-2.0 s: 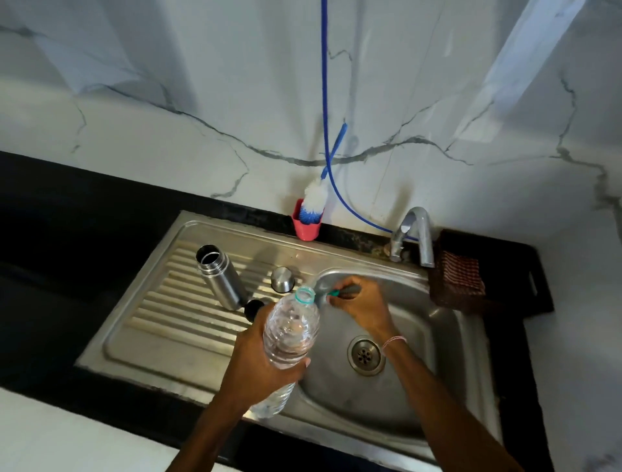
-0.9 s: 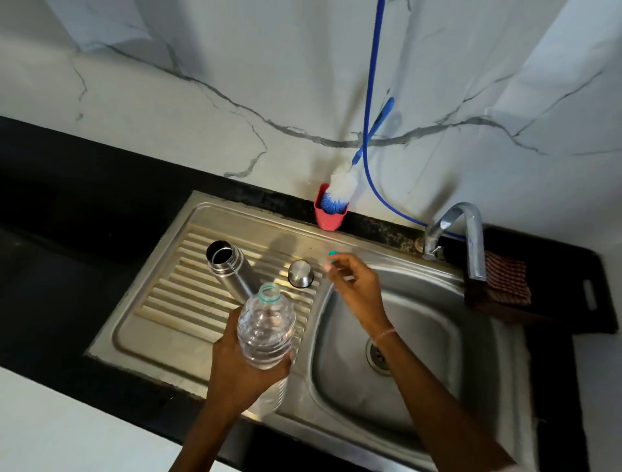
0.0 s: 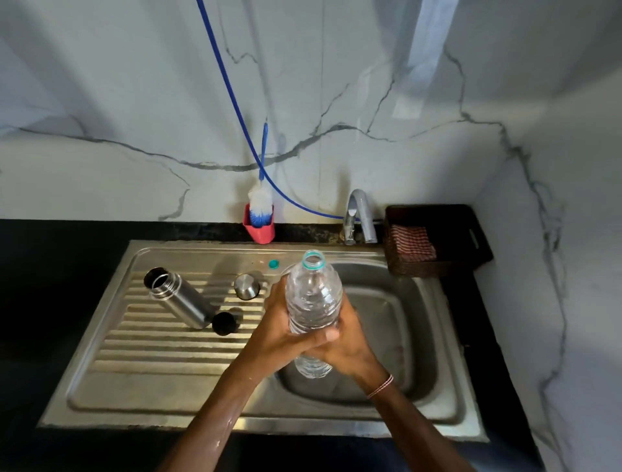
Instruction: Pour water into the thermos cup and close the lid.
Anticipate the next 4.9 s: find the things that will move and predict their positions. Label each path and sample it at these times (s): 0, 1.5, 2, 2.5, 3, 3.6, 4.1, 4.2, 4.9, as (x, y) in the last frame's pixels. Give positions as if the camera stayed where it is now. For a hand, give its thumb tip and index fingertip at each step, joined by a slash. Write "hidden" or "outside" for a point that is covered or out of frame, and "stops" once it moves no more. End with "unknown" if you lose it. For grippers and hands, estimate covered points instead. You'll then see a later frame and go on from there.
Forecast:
clear plastic water bottle: (314, 311) (322, 310) (370, 331) (391, 352) (398, 356) (398, 358) (397, 356) (398, 355) (406, 351)
steel thermos flask: (182, 299) (242, 278) (300, 304) (306, 320) (306, 325) stops
left hand: (336, 328)/(309, 274) (267, 285)/(245, 250) (321, 314)/(306, 276) (326, 331)/(315, 294) (325, 340)/(314, 300) (324, 344)/(312, 302) (325, 340)/(312, 301) (326, 341)/(313, 302) (323, 345)/(310, 303)
right hand: (295, 339)/(314, 284) (296, 320)/(319, 281) (348, 348)/(357, 302) (376, 372)/(379, 314) (380, 379)/(379, 307) (379, 382)/(376, 304) (378, 378)/(377, 302) (378, 377)/(378, 299) (387, 378)/(384, 303)

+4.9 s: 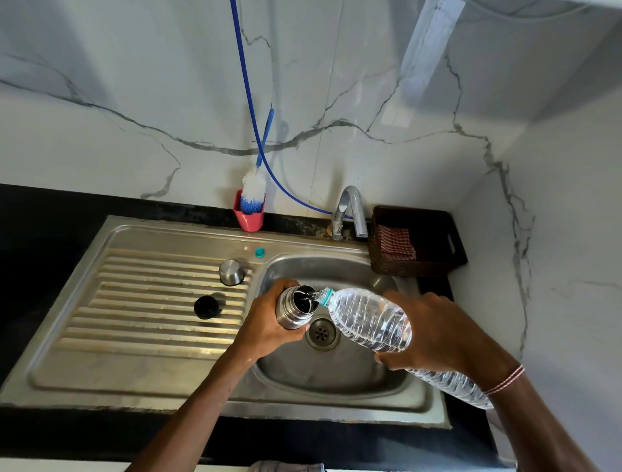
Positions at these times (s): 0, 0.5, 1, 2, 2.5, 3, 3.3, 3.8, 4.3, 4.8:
right hand: (374, 358)/(374, 290) (380, 358)/(377, 288) (383, 360)/(379, 289) (382, 355)/(379, 284) (383, 356)/(379, 283) (386, 360)/(382, 285) stops

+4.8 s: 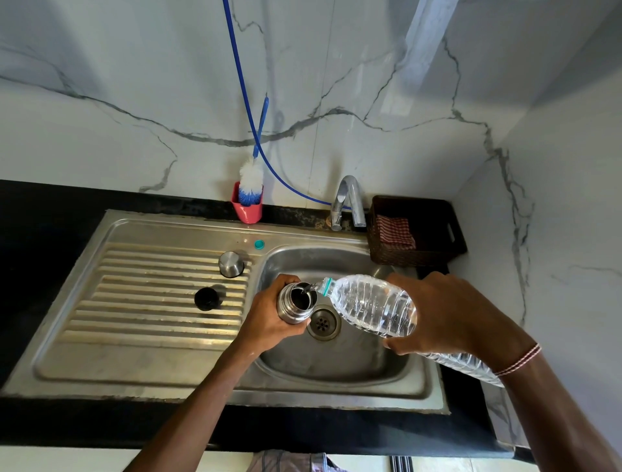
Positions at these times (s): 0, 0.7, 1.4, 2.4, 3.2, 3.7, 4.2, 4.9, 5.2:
clear plastic water bottle: (398, 319) (400, 318) (400, 322) (404, 327) (403, 328) (402, 328) (400, 329) (368, 339) (343, 334)
left hand: (309, 325)/(302, 285) (310, 323)/(302, 285) (312, 326)/(303, 287) (313, 329)/(305, 291) (315, 328)/(307, 290) (316, 328)/(307, 290) (317, 329)/(307, 290) (310, 327)/(304, 287) (302, 324)/(288, 286)
right hand: (385, 346)/(378, 274) (386, 345)/(378, 271) (385, 351)/(380, 279) (390, 355)/(384, 282) (389, 356)/(384, 283) (389, 356)/(383, 283) (387, 357)/(381, 285) (351, 362)/(358, 301) (323, 356)/(338, 301)

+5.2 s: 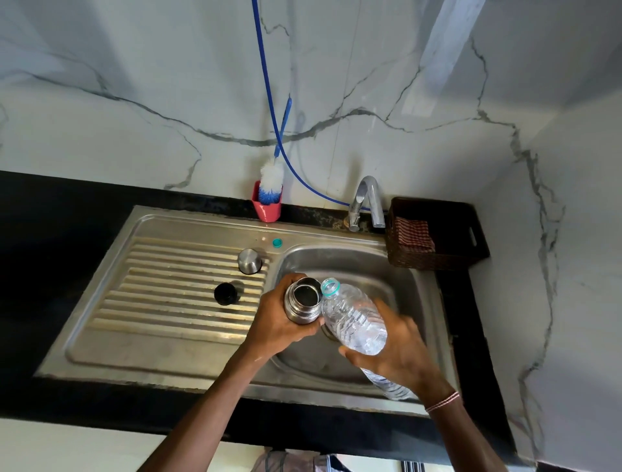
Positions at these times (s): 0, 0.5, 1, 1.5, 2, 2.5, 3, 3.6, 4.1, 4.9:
clear plastic water bottle: (362, 334) (307, 321) (280, 309) (280, 296) (286, 289) (288, 293) (306, 295) (333, 295) (325, 288) (325, 305)
teal bottle cap: (277, 243) (277, 243) (277, 243) (277, 243) (277, 243) (277, 243) (277, 243) (293, 240) (315, 236) (311, 253)
steel thermos flask: (302, 307) (251, 310) (181, 295) (178, 277) stops
left hand: (320, 322)/(307, 284) (274, 315)/(249, 281) (205, 287)/(170, 272) (201, 270)/(166, 259) (198, 277)/(164, 257) (212, 315)/(205, 306) (268, 263)/(269, 251) (278, 240)/(279, 236) (306, 235)/(313, 229) (304, 260)/(305, 246)
right hand: (341, 355)/(358, 301) (283, 337)/(302, 292) (256, 325)/(280, 287) (249, 309)/(284, 277) (257, 297)/(290, 271) (265, 307)/(292, 273) (281, 303)/(307, 278) (309, 300)/(337, 279) (301, 294)/(330, 263) (301, 310)/(329, 281)

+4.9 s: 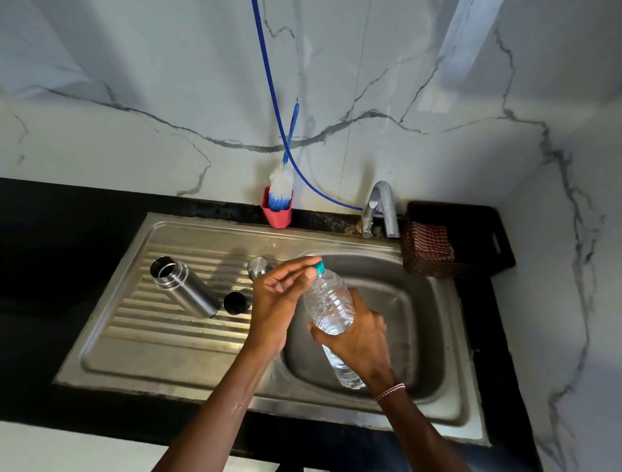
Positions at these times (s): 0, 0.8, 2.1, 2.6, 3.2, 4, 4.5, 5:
clear plastic water bottle: (334, 321) (332, 327) (269, 253) (224, 199) (221, 194) (232, 183) (223, 182) (224, 184)
teal bottle cap: (319, 267) (311, 269) (253, 218) (214, 158) (206, 155) (218, 143) (209, 143) (210, 144)
left hand: (311, 274)/(312, 259) (308, 263)/(322, 253) (283, 238)/(250, 215) (238, 177)/(210, 162) (229, 175)/(205, 160) (242, 164)/(218, 148) (234, 164)/(206, 148) (145, 218)/(148, 221)
right hand: (309, 326)/(339, 295) (308, 346)/(319, 296) (307, 311)/(316, 285) (275, 324)/(271, 302) (258, 333)/(251, 309) stops

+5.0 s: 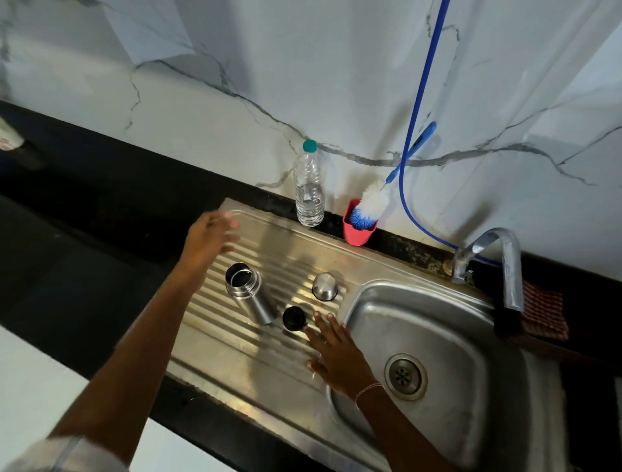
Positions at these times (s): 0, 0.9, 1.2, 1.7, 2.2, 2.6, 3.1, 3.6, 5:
steel thermos flask: (252, 294) (252, 294) (267, 313) (350, 351) (380, 386) (381, 400) (373, 400) (382, 410) (373, 400)
black thermos stopper: (294, 318) (303, 320) (321, 307) (392, 334) (427, 375) (432, 390) (423, 390) (432, 391) (434, 388)
left hand: (231, 215)/(231, 216) (273, 306)/(247, 278) (289, 331)/(263, 294) (377, 367)/(360, 319) (409, 409)/(407, 357) (412, 425)/(411, 373) (400, 431)/(406, 379) (411, 449)/(409, 393) (408, 436)/(410, 378)
right hand: (307, 358)/(306, 327) (293, 330)/(301, 306) (315, 318)/(325, 293) (394, 358)/(388, 307) (434, 411)/(417, 361) (407, 402)/(458, 390) (428, 430)/(405, 379) (405, 396)/(451, 402) (426, 400)/(428, 374)

